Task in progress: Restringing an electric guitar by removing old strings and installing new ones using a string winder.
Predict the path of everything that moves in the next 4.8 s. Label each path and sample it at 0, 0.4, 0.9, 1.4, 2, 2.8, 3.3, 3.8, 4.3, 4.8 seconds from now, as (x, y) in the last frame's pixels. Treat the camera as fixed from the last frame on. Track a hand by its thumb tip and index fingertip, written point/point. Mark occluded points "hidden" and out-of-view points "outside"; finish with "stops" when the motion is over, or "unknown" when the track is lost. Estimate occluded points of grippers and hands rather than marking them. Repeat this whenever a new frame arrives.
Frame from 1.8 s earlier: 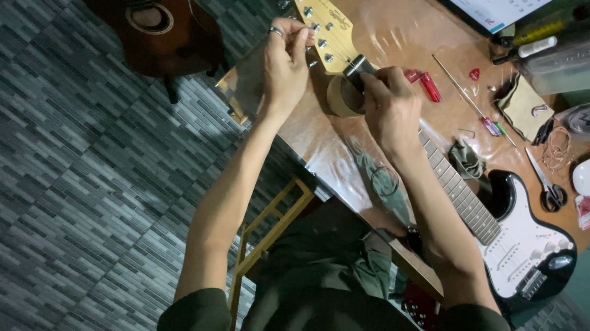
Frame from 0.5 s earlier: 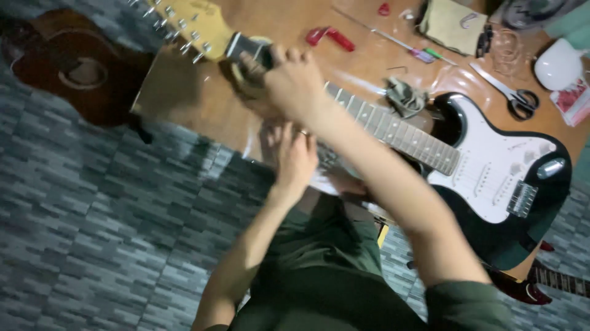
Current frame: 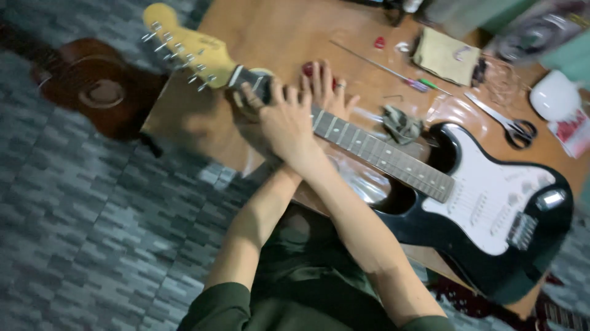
red string winder: (319, 75) (284, 102) (224, 147) (175, 104) (183, 97) (189, 95) (187, 91) (188, 92) (194, 99) (185, 89)
left hand: (337, 137)/(332, 123) (283, 154)/(276, 135) (236, 155)/(227, 146) (182, 114)/(175, 105) (180, 99)/(178, 88) (195, 107)/(197, 107) (175, 94)/(180, 97) (184, 100)/(186, 96) (195, 111)/(195, 109) (174, 89)/(172, 86)
right hand: (261, 115)/(245, 91) (270, 131)/(252, 97) (268, 123)/(249, 95) (266, 125)/(250, 96) (264, 123)/(249, 96) (262, 122)/(247, 95) (263, 123)/(247, 96) (263, 123)/(247, 95) (264, 122)/(248, 96) (257, 120)/(236, 90)

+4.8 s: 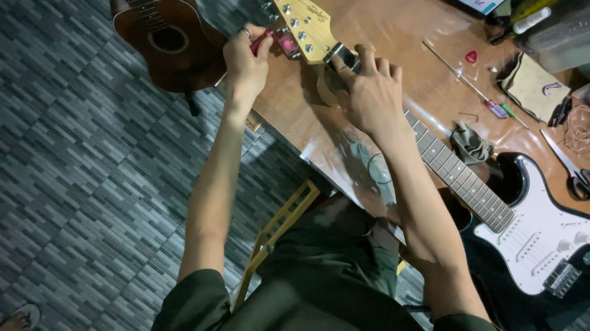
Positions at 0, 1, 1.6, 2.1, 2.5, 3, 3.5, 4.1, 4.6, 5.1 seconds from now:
red string winder: (277, 42) (277, 44) (276, 39) (276, 43) (278, 41) (277, 41) (283, 50) (278, 42) (259, 52) (233, 22)
left hand: (269, 40)/(267, 36) (265, 45)/(266, 43) (268, 41)/(270, 38) (278, 45)/(278, 40) (274, 40)/(272, 37) (266, 44)/(270, 41) (277, 62)/(279, 62) (275, 32)/(275, 30) (276, 68)/(275, 66) (240, 16)/(238, 30)
right hand: (342, 92)/(332, 55) (307, 83)/(316, 44) (309, 85)/(314, 44) (290, 66)/(315, 45) (310, 49)/(313, 50) (319, 27)/(318, 30) (319, 22)/(319, 25) (363, 108)/(367, 79) (441, 202)/(474, 183) (494, 239)/(540, 254)

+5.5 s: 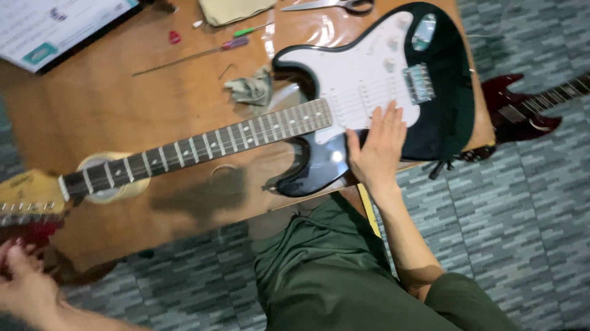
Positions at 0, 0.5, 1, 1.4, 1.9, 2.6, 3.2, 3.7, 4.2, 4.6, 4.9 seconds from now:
red string winder: (29, 239) (189, 184) (182, 146) (181, 153) stops
metal guitar string: (227, 179) (227, 179) (227, 179) (238, 199) (256, 231) (309, 248) (325, 255) (318, 258) (334, 253) (338, 267) (317, 260)
left hand: (15, 250)/(14, 242) (194, 192)/(180, 184) (191, 171)/(190, 169) (214, 181)/(210, 182) (252, 225)/(246, 219) (304, 236)/(295, 230) (314, 247)/(319, 236) (303, 238)/(312, 245) (313, 243)/(330, 247) (326, 261)/(341, 279) (330, 255)/(333, 253)
right hand: (350, 132)/(382, 107) (309, 142)/(327, 102) (255, 192)/(243, 179) (225, 179)/(226, 177) (265, 228)/(263, 222) (326, 250)/(322, 239) (332, 241)/(327, 236) (332, 244)/(325, 243) (343, 241)/(336, 240) (351, 247)/(339, 249) (338, 250)/(328, 246)

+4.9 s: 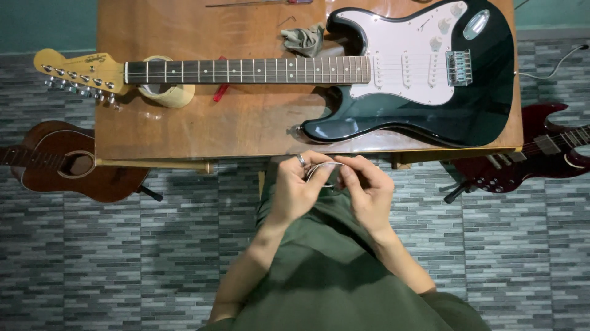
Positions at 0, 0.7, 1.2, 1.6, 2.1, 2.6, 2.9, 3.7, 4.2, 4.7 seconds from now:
metal guitar string: (324, 173) (316, 164) (320, 163) (330, 170) (335, 167) (335, 152) (330, 143) (364, 137) (321, 156) (240, 125)
left hand: (337, 164)/(341, 164) (314, 157)/(301, 124) (310, 150)/(321, 161) (311, 154)/(324, 170) (306, 155)/(313, 158) (313, 164)/(317, 163) (323, 150)/(302, 167) (332, 200)/(333, 205) (290, 138)/(293, 159) (204, 128)/(210, 143)
right hand: (345, 166)/(337, 160) (331, 169)/(331, 153) (331, 173)/(328, 161) (336, 167)/(338, 155) (360, 155)/(354, 148) (359, 153)/(352, 155) (341, 153)/(331, 140) (397, 136)/(388, 134) (351, 160)/(339, 151) (431, 151)/(408, 157)

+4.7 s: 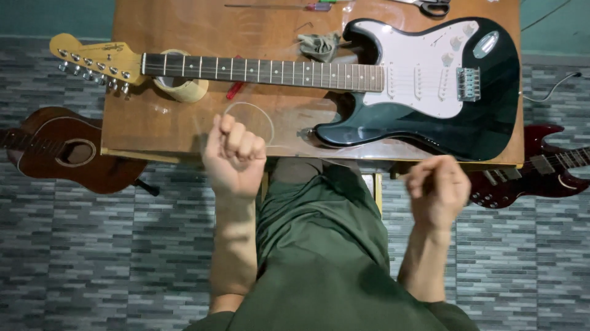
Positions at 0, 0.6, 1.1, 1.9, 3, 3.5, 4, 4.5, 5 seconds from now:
metal guitar string: (258, 120) (331, 156) (339, 151) (342, 158) (364, 156) (361, 153) (359, 173) (344, 165) (341, 144)
left hand: (222, 120)/(227, 135) (311, 149)/(316, 170) (339, 164)/(341, 192) (291, 141)/(280, 163) (319, 138)/(331, 123) (342, 147)/(343, 135) (349, 162)/(360, 167) (333, 141)/(338, 144) (323, 132)/(333, 124)
right hand: (442, 158)/(419, 162) (344, 163)/(340, 160) (340, 158)/(335, 150) (410, 170)/(406, 173) (392, 143)/(381, 140) (395, 155)/(387, 151) (382, 148)/(374, 148) (361, 158)/(355, 152) (360, 154)/(353, 146)

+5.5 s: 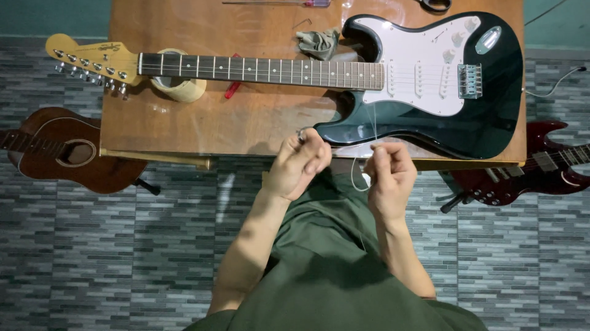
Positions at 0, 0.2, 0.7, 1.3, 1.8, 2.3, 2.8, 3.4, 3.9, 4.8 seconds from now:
metal guitar string: (358, 166) (355, 154) (347, 178) (502, 133) (415, 170) (447, 139) (469, 97) (465, 95) (481, 88) (496, 81)
left hand: (326, 142)/(329, 154) (351, 159)/(341, 148) (301, 159)/(302, 173) (299, 198)/(304, 194) (415, 173)/(417, 169) (426, 141)/(429, 139) (450, 99)/(454, 95) (445, 99)/(448, 96) (461, 89)/(471, 77) (470, 74)/(477, 73)
right hand: (378, 150)/(370, 149) (377, 148)/(375, 145) (419, 145)/(413, 146) (513, 148)/(506, 140) (421, 174)/(417, 169) (483, 121)/(480, 123) (501, 85)/(500, 83) (498, 91)/(491, 82) (489, 89)/(490, 80) (503, 91)/(502, 93)

